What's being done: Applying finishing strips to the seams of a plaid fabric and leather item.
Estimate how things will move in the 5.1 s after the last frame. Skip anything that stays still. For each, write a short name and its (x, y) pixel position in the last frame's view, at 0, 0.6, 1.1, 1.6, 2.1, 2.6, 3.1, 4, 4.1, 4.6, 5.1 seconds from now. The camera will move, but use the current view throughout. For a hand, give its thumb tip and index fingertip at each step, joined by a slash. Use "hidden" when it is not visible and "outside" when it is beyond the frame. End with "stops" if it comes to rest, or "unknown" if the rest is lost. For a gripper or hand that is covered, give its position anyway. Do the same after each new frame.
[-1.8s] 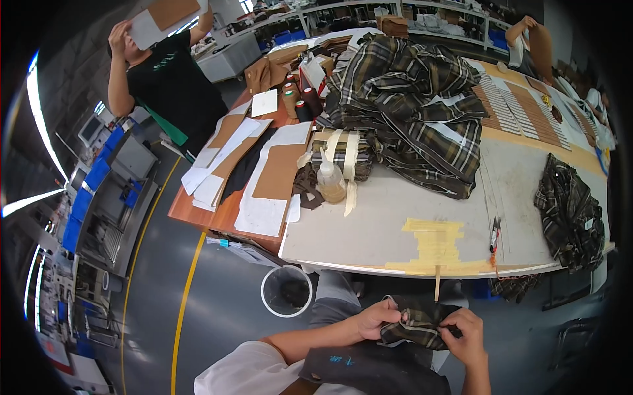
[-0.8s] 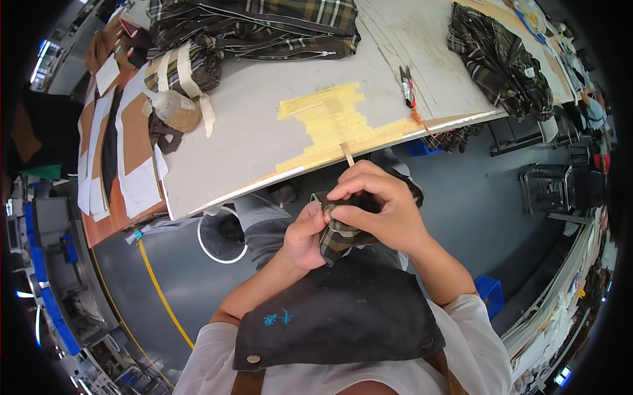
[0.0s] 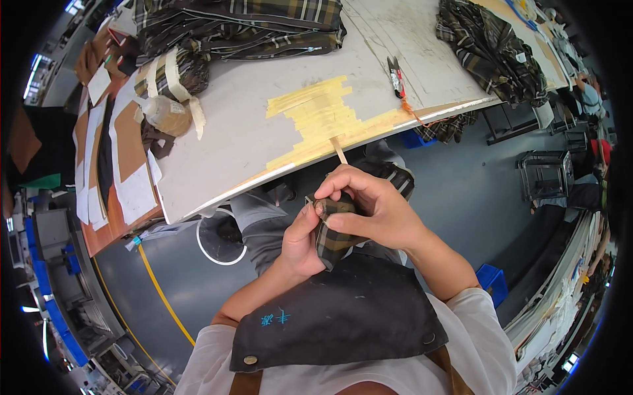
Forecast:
left hand: (308, 203)/(335, 196) (283, 204)/(318, 199) (282, 215)/(321, 201) (313, 222)/(329, 196) (311, 210)/(332, 202) (314, 214)/(335, 210) (313, 207)/(335, 201) (323, 237)/(336, 208) (334, 236)/(337, 213) (333, 240)/(338, 223) (342, 234)/(342, 212)
right hand: (332, 227)/(320, 197) (356, 231)/(348, 199) (345, 236)/(349, 232) (352, 218)/(356, 210) (350, 225)/(350, 210) (343, 218)/(348, 215) (354, 221)/(354, 214) (351, 234)/(354, 221) (352, 235)/(353, 226) (356, 240)/(361, 232) (369, 224)/(366, 219)

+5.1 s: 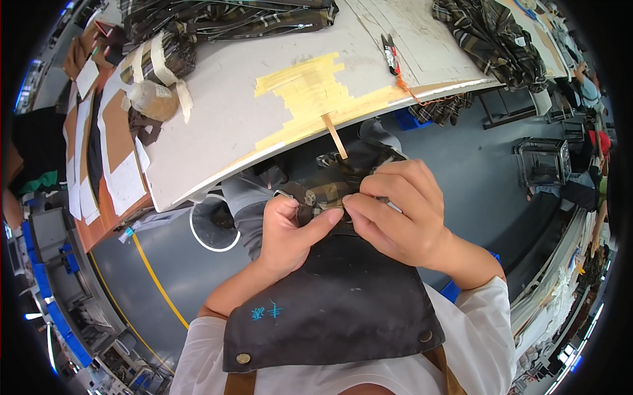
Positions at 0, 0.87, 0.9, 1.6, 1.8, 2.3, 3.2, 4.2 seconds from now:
left hand: (336, 215)/(335, 192) (341, 203)/(341, 195) (341, 203)/(341, 196) (336, 201)/(336, 192) (331, 201)/(333, 185) (319, 195)/(327, 177) (321, 213)/(332, 189) (291, 186)/(320, 203)

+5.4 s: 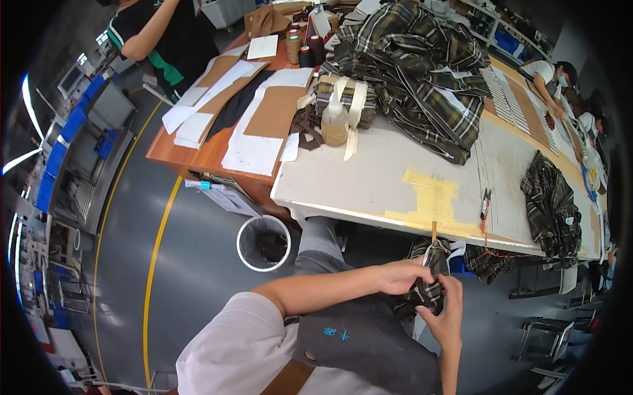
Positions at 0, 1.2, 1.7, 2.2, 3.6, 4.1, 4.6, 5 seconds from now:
dark plaid fabric piece: (425, 286) (423, 318) (419, 304) (410, 299) (409, 282) (411, 277) stops
left hand: (430, 280)/(444, 260) (436, 311)/(436, 307) (421, 285)/(424, 294) (410, 312)/(423, 310) (410, 265)/(420, 273) (412, 255)/(422, 264) (416, 263)/(420, 267) (423, 251)/(427, 254)
right hand: (420, 308)/(440, 280) (436, 291)/(432, 302) (444, 280)/(436, 287) (428, 312)/(432, 307) (429, 273)/(427, 273) (431, 265)/(430, 266) (433, 275)/(439, 273) (429, 272)/(433, 272)

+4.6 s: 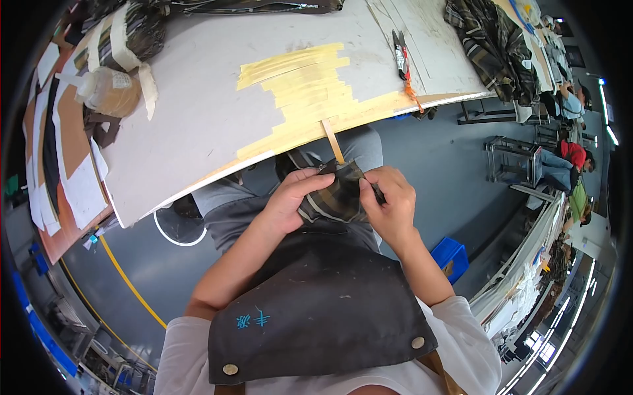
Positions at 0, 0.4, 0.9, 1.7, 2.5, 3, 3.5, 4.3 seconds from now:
dark plaid fabric piece: (334, 196) (335, 191) (340, 194) (345, 199) (346, 195) stops
left hand: (327, 175)/(337, 174) (331, 149)/(339, 147) (326, 140)/(320, 154) (337, 164)/(331, 160) (330, 156)/(329, 154) (331, 154)/(327, 155) (326, 146)/(324, 148) (332, 159)/(323, 160)
right hand: (359, 183)/(365, 178) (351, 181)/(356, 180) (348, 156)/(347, 153) (345, 158)/(341, 157) (346, 152)/(344, 152) (343, 152)/(343, 152) (339, 148)/(340, 144) (339, 149)/(341, 146)

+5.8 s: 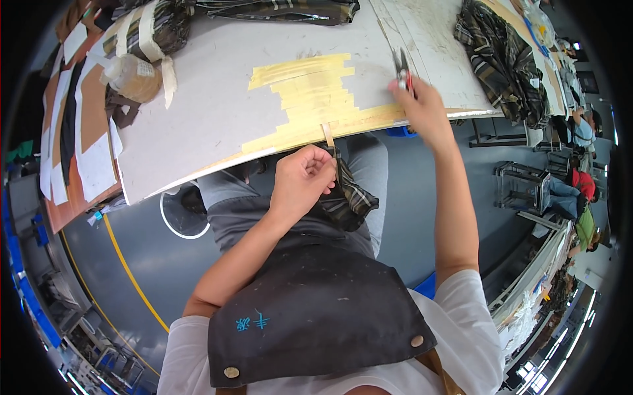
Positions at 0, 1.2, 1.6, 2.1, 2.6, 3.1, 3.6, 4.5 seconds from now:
dark plaid fabric piece: (348, 197) (348, 198) (341, 205) (333, 191) (338, 193) (332, 192) (333, 197) (334, 208)
red and black thread snips: (403, 73) (392, 94) (416, 83) stops
left hand: (334, 161)/(331, 167) (335, 163)/(335, 167) (334, 162)/(335, 166) (331, 167)/(303, 149) (337, 159)/(340, 154) (327, 159)/(330, 154) (327, 159)/(329, 153) (329, 192)/(321, 181)
right hand: (395, 91)/(395, 90) (389, 104)/(403, 91) (341, 163)/(348, 156) (348, 153)/(352, 151) (350, 151)/(352, 151) (339, 152)/(343, 153) (337, 163)/(340, 156) (348, 214)/(352, 198)

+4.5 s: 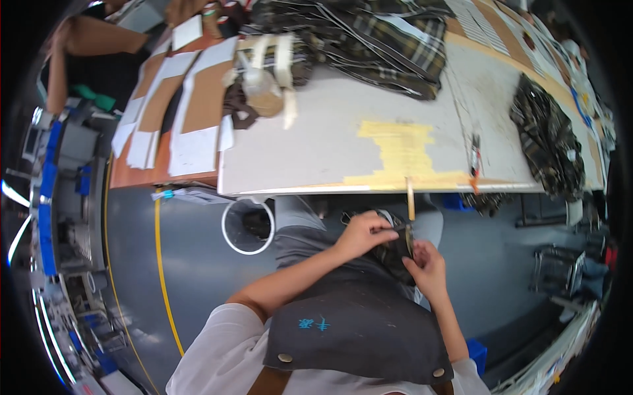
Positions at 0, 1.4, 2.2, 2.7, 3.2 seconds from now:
dark plaid fabric piece: (394, 252) (382, 257) (370, 254) (374, 261) (386, 257)
left hand: (393, 236)/(388, 227) (362, 234)/(378, 228) (351, 223)/(374, 225) (361, 232)/(389, 228) (375, 234)/(396, 232)
right hand: (404, 259)/(411, 246) (418, 250)/(422, 245) (381, 239)/(384, 229) (375, 243)/(373, 229) (376, 263)/(383, 232)

